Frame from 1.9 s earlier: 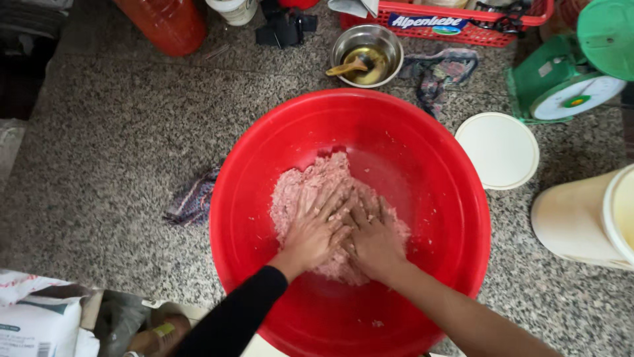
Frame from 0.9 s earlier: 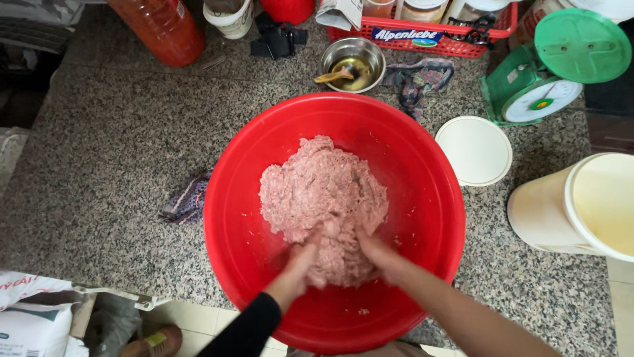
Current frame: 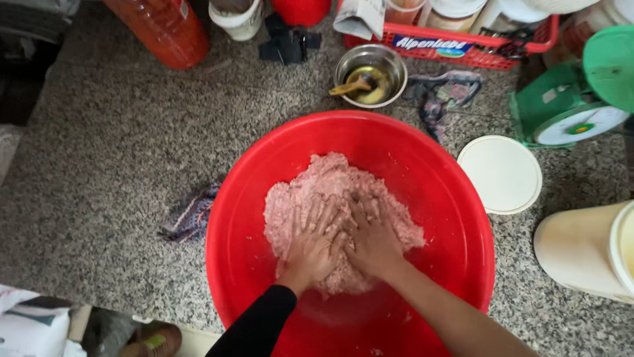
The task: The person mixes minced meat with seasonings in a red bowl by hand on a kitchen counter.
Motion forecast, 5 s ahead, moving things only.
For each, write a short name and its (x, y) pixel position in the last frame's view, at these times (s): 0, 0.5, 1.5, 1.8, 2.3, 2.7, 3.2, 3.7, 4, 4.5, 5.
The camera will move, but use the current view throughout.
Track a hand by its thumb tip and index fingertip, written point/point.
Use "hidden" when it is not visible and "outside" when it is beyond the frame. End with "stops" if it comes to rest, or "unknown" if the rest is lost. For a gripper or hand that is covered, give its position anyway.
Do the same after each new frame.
pink minced meat mixture: (339, 218) (337, 223) (341, 236) (347, 235) (339, 224) (340, 231) (342, 231) (343, 216) (343, 223) (343, 223) (348, 227)
left hand: (342, 239)/(343, 212) (322, 234)/(326, 222) (333, 291)/(344, 281) (340, 225)/(336, 204) (342, 247)/(356, 225) (301, 230)/(297, 214) (327, 254)/(337, 251) (350, 225)/(344, 192) (345, 236)/(342, 205) (324, 245)/(331, 229) (372, 158)/(368, 162)
right hand: (343, 241)/(346, 217) (361, 221)/(353, 214) (352, 207)/(355, 198) (345, 288)/(345, 273) (388, 216)/(406, 200) (385, 225)/(408, 213) (371, 248)/(350, 261) (352, 222)/(346, 190) (347, 251)/(346, 213) (366, 237)/(367, 222) (404, 167)/(383, 181)

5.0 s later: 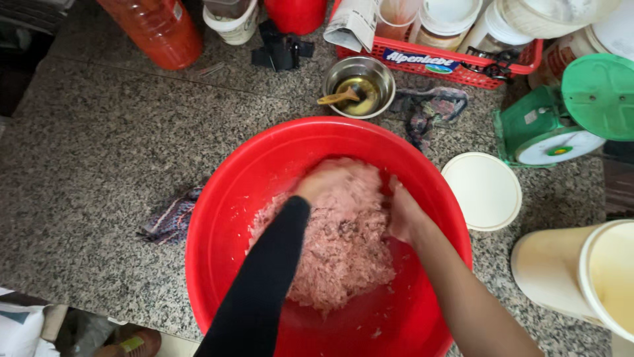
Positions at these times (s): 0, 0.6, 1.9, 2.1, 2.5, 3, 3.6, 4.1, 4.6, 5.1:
pink minced meat mixture: (334, 233) (322, 240) (324, 231) (325, 235) (320, 219) (320, 221) (318, 223) (322, 229) (311, 246) (319, 230)
left hand: (361, 166)/(358, 170) (313, 255)/(313, 226) (304, 257)/(317, 261) (278, 251)/(312, 258) (314, 212)/(306, 200) (310, 234)/(300, 230) (263, 188)/(258, 190) (326, 192)/(328, 178) (300, 233)/(297, 216) (316, 230)/(304, 205)
right hand: (393, 177)/(371, 189) (315, 279)/(308, 249) (336, 252)/(322, 267) (341, 240)/(324, 255) (325, 219)/(318, 187) (317, 226)/(314, 193) (378, 183)/(377, 185) (347, 168)/(328, 176) (318, 242)/(315, 223) (315, 228)/(307, 205)

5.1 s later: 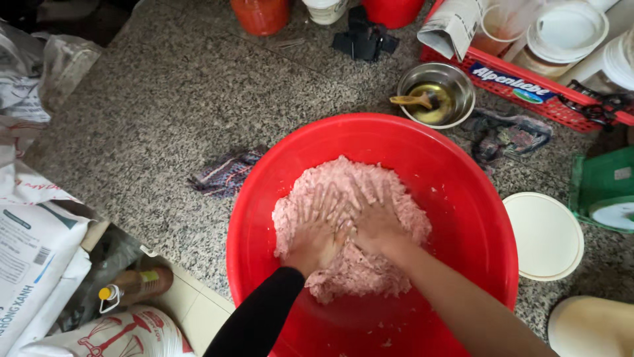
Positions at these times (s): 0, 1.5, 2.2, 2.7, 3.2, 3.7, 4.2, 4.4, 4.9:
pink minced meat mixture: (351, 228) (348, 220) (353, 226) (351, 227) (359, 234) (356, 244) (359, 238) (358, 237) (351, 230)
left hand: (349, 227)/(342, 199) (334, 223)/(335, 211) (346, 237)/(332, 238) (285, 218)/(282, 215) (349, 181)/(346, 172) (343, 252)/(343, 229) (352, 239)/(353, 208) (343, 246)/(343, 225) (332, 249)/(326, 257)
right hand: (347, 225)/(345, 200) (380, 226)/(377, 210) (364, 244)/(369, 237) (390, 182)/(397, 169) (371, 154)/(365, 163) (358, 248)/(360, 218) (359, 232)/(356, 200) (365, 239)/(358, 209) (388, 246)/(383, 260)

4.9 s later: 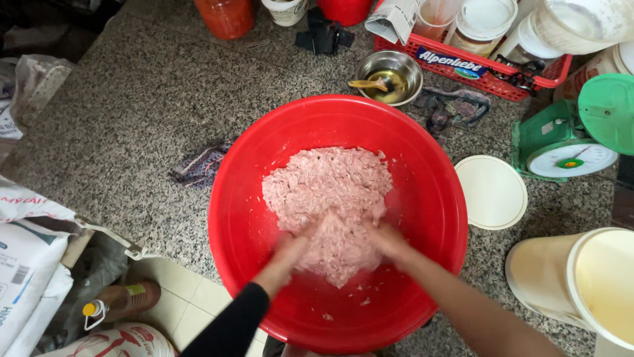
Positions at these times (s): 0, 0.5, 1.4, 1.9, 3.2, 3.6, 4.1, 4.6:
pink minced meat mixture: (330, 208) (342, 191) (332, 215) (339, 220) stops
left hand: (313, 222)/(309, 234) (309, 193)/(326, 201) (319, 247)/(324, 224) (301, 258)/(322, 228) (270, 204)/(312, 176) (261, 221)/(292, 206) (305, 194)/(314, 188) (562, 258)/(554, 241)
right hand: (364, 216)/(361, 233) (383, 186)/(367, 197) (346, 212)/(333, 196) (301, 220)/(296, 212) (338, 221)/(329, 214) (333, 245)/(350, 219) (362, 229)/(365, 215) (538, 307)/(540, 267)

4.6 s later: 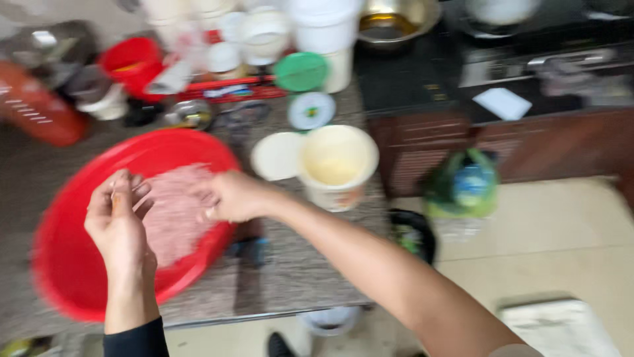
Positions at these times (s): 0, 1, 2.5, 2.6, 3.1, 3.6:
left hand: (120, 180)/(128, 174) outside (626, 14)/(623, 19) (620, 18)/(616, 23) (612, 24)/(613, 16) outside
right hand: (206, 217)/(193, 195) outside outside outside outside outside

